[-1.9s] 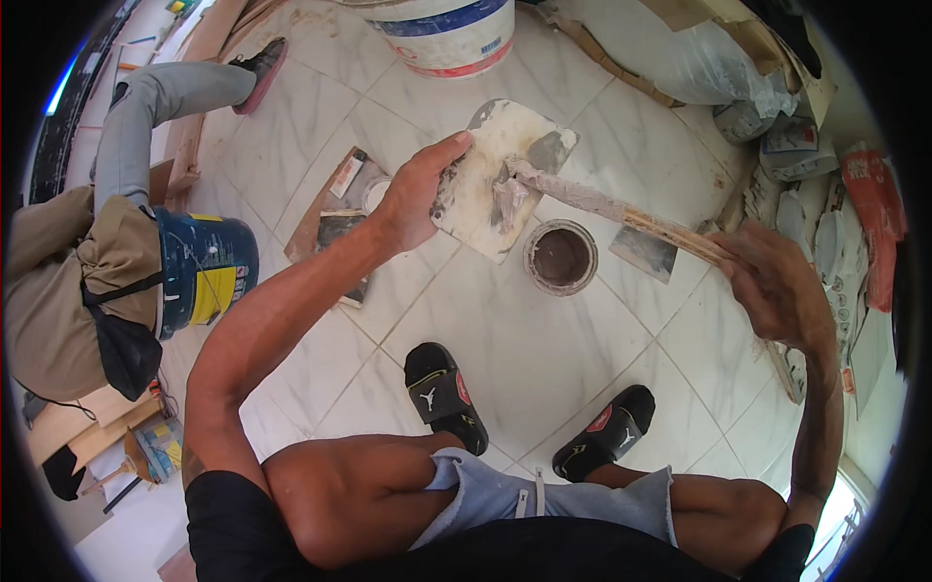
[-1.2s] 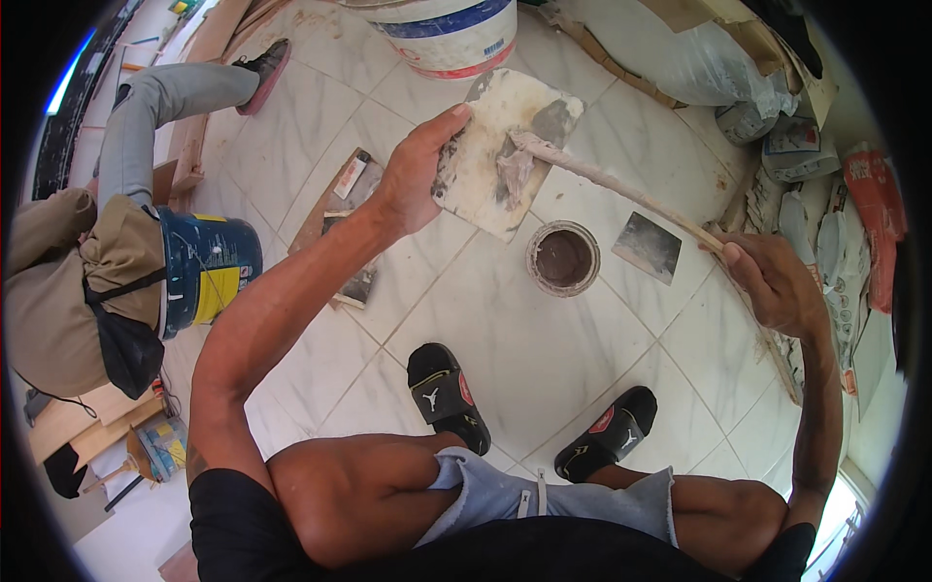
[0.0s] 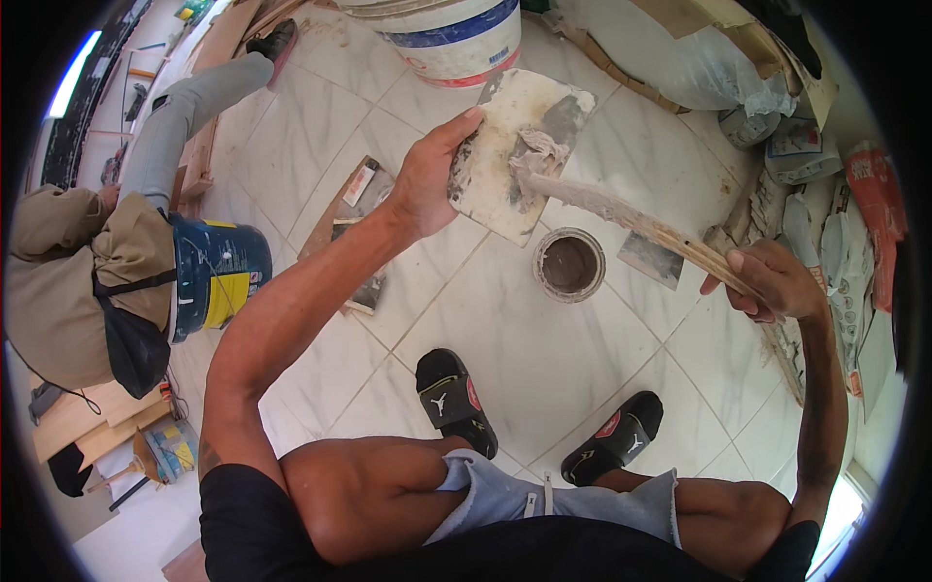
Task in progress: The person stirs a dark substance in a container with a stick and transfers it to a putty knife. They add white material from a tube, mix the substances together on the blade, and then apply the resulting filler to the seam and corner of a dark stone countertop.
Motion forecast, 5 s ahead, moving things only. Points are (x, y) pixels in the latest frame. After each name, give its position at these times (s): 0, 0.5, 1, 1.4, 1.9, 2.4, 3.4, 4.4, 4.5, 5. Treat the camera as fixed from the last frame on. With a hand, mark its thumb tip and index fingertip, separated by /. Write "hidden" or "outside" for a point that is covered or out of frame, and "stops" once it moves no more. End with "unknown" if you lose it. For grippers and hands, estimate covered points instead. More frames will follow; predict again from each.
wide putty knife blade with filler: (520, 154) (455, 135) (389, 131) (341, 143) (317, 163) (316, 160) (409, 4) (443, 86) (443, 85) (431, 86)
long wooden stirring stick: (644, 226) (651, 255) (595, 259) (563, 250) (619, 267) stops
small white hardener tube: (360, 183) (360, 183) (360, 183) (360, 183) (360, 183) (357, 188) hidden (438, 137) (449, 132) (447, 155)
small black tube cap: (373, 164) (373, 164) (373, 164) (373, 164) (373, 164) hidden hidden hidden (473, 130) (478, 157)
left hand: (473, 108)/(519, 115) (419, 110)/(448, 109) (351, 116)/(372, 113) (310, 134)/(327, 128) (287, 159)/(300, 153) (289, 170)/(302, 160) (351, 4)/(389, 3) (398, 109)/(427, 89) (399, 108)/(425, 91) (409, 106)/(416, 95)
right hand: (731, 245)/(715, 296) (747, 275)/(751, 272) (645, 278)/(635, 264) (597, 246)/(589, 232) (439, 207)/(440, 202) (384, 179)/(382, 168) (467, 31)/(494, 57) (502, 180)/(505, 140) (539, 173)/(529, 141) (517, 172)/(512, 143)

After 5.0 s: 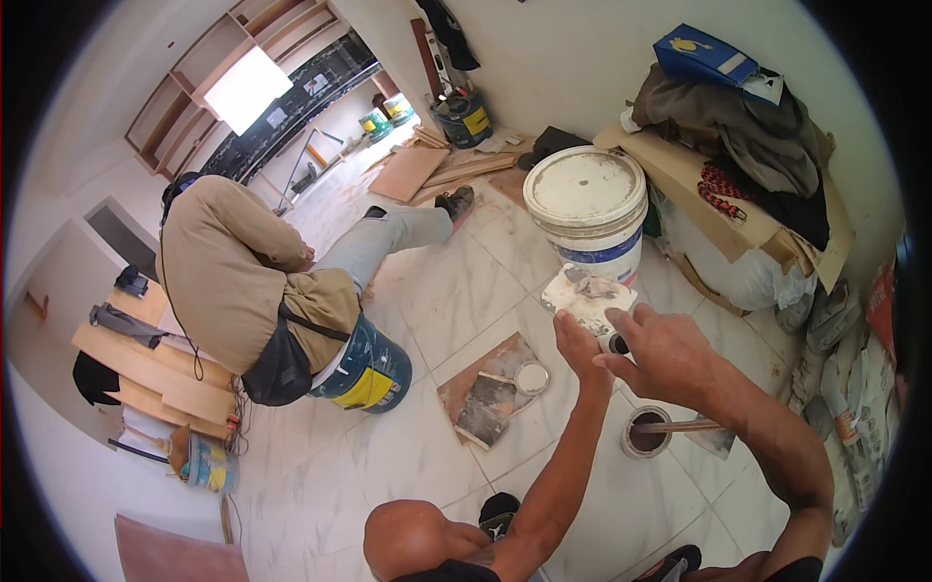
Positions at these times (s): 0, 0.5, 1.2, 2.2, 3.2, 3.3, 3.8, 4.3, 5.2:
wide putty knife blade with filler: (588, 298) (599, 300) (565, 280) (561, 277) (576, 278) stops
small white hardener tube: (609, 342) (624, 347) (607, 329) (626, 332) (615, 343) (613, 336) (617, 329) (610, 330) (618, 334)
left hand: (576, 309)/(577, 301) (570, 312)/(585, 301) (546, 301)/(562, 290) (532, 300)/(553, 289) (546, 300)/(563, 293) (543, 300)/(562, 291) (542, 305)/(561, 297) stops
right hand: (629, 356)/(629, 342) (649, 363)/(630, 340) (604, 356)/(615, 332) (617, 363)/(625, 349) (616, 368)/(624, 351) (615, 363)/(625, 347) (615, 348)/(628, 346) (614, 360)/(617, 347) (620, 361)/(621, 338)

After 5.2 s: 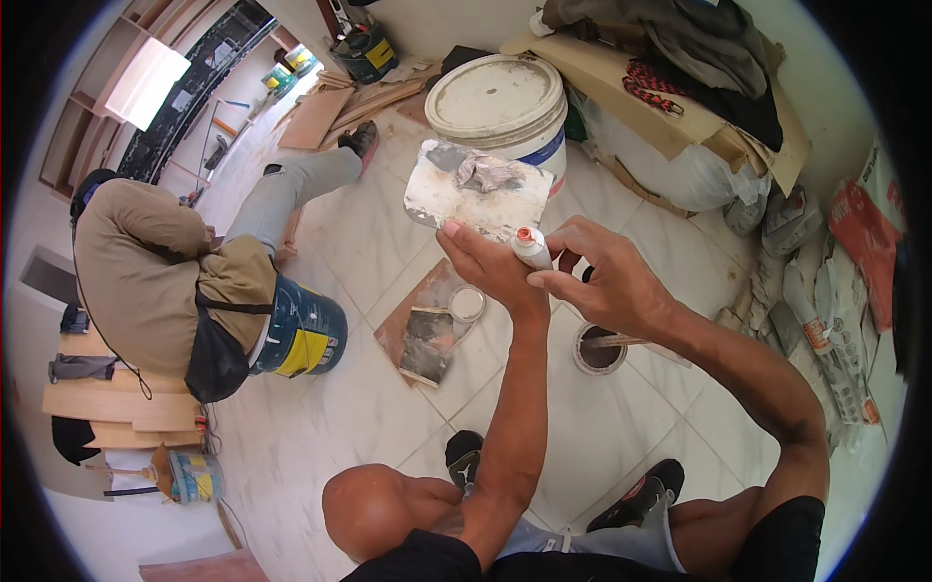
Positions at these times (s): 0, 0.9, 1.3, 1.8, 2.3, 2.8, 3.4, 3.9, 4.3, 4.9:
wide putty knife blade with filler: (478, 191) (470, 198) (575, 181) (549, 262) (553, 265) (561, 280) (554, 296) (561, 317) (569, 314) (570, 306)
long wooden stirring stick: (615, 340) (615, 340) (615, 340) (615, 340) (615, 340) (609, 341) (653, 318) (629, 326) (633, 326) (624, 331)
small white hardener tube: (533, 249) (642, 202) (686, 334) (679, 355) stops
left hand: (444, 226)/(474, 216) (440, 219)/(446, 204) (539, 166)/(554, 157) (527, 234)/(545, 242) (540, 247)/(548, 245) (551, 266)/(555, 262) (548, 274)/(552, 272) (572, 286)/(575, 297) (581, 284)/(583, 293) (575, 274)/(578, 281)
right hand: (546, 278)/(544, 251) (620, 219)/(628, 214) (681, 337)/(691, 331) (672, 361)/(678, 361) (694, 341)/(703, 331) (628, 356)/(640, 344) (723, 320)/(725, 311) (686, 335)/(686, 325) (684, 338)/(683, 325) (674, 350)/(675, 337)

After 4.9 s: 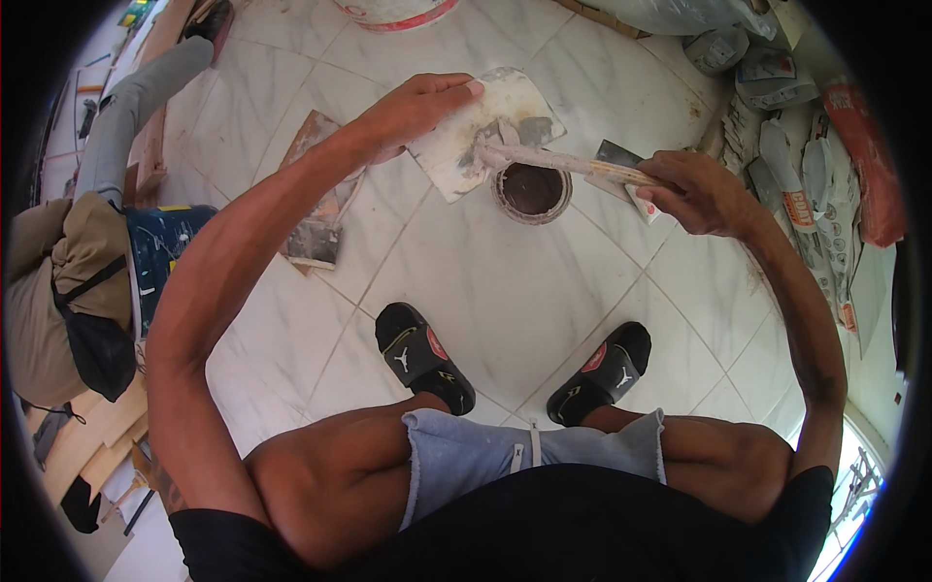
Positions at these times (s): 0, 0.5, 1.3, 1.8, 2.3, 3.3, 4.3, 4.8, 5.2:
wide putty knife blade with filler: (485, 134) (472, 109) (460, 102) (472, 109) (474, 107) (453, 81) (482, 72) (495, 47) (516, 29)
long wooden stirring stick: (580, 164) (588, 147) (618, 166) (585, 185) (562, 184) (599, 172) stops
small white hardener tube: (645, 204) (645, 204) (645, 204) (645, 204) (645, 204) (645, 204) (629, 189) (691, 84) (713, 61)
left hand: (486, 88)/(492, 99) (465, 66)/(474, 76) (448, 62)/(461, 77) (455, 71)/(468, 82) (457, 69)/(473, 85) (434, 44)/(453, 59) (457, 31)/(472, 37) (466, 4)/(482, 6) outside
right hand: (646, 195)/(643, 177) (662, 176)/(667, 186) (686, 176)/(691, 183) (639, 201)/(648, 193) (614, 201)/(611, 192) (689, 192)/(691, 150) (626, 193)/(640, 181) (676, 96)/(705, 100) (707, 79)/(681, 31)

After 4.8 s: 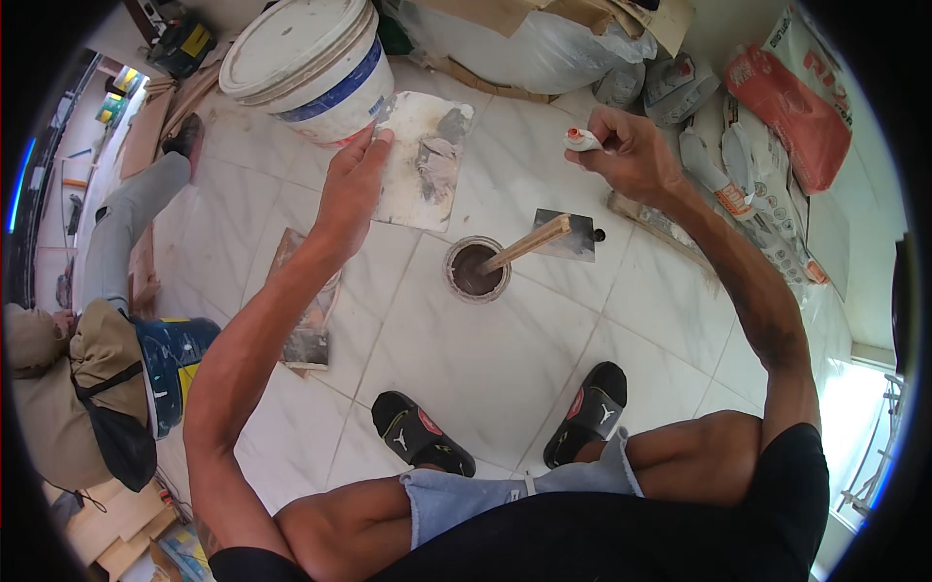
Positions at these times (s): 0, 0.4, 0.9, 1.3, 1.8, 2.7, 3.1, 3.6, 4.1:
wide putty knife blade with filler: (422, 160) (430, 148) (421, 139) (424, 139) (431, 144) (467, 151) (456, 154) stops
small white hardener tube: (585, 141) (573, 129) (557, 131) (549, 130) (548, 136) (550, 150) (552, 151) (553, 157) (548, 164)
left hand: (391, 130)/(406, 123) (395, 115)/(419, 111) (381, 105)/(402, 100) (384, 106)/(407, 100) (390, 108)/(416, 111) (429, 122)/(437, 139) (422, 122)/(428, 145) (429, 126)/(439, 142) (424, 126)/(435, 141)
right hand: (577, 156)/(603, 149) (573, 147)/(551, 109) (577, 151)/(535, 112) (563, 139)/(531, 111) (548, 149)/(537, 133) (569, 159)/(549, 156) (565, 165)/(552, 156) (566, 164)/(547, 165) (559, 178)/(530, 148)

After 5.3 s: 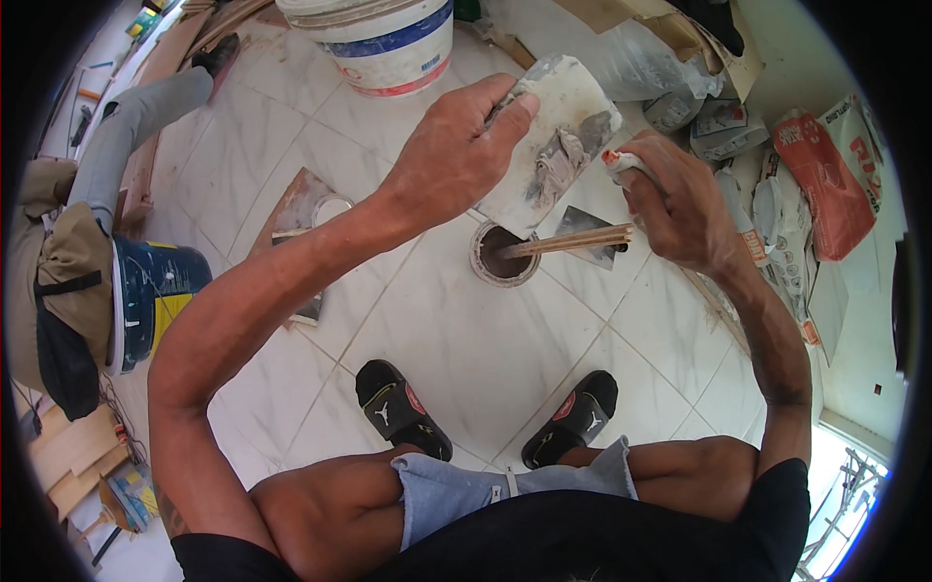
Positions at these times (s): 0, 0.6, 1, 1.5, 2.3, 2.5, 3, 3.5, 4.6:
wide putty knife blade with filler: (550, 143) (549, 148) (559, 156) (554, 159) (568, 154) (572, 152) (583, 142) stops
small white hardener tube: (629, 169) (627, 174) (626, 176) (624, 182) (631, 174) (629, 175) (624, 173) (621, 174) (609, 165)
left hand: (533, 104)/(520, 119) (530, 107)/(523, 122) (546, 115)/(526, 136) (542, 119)/(521, 139) (561, 115)/(536, 137) (564, 118)/(539, 138) (569, 126)/(552, 134) (563, 120)/(544, 128) (563, 138)/(544, 142)
right hand: (636, 180)/(625, 159) (634, 190)/(611, 158) (631, 187)/(619, 168) (626, 191)/(619, 188) (633, 179)/(622, 175) (630, 178)/(620, 176) (625, 174)/(617, 176) (621, 176)/(619, 186) (616, 168)/(615, 173)

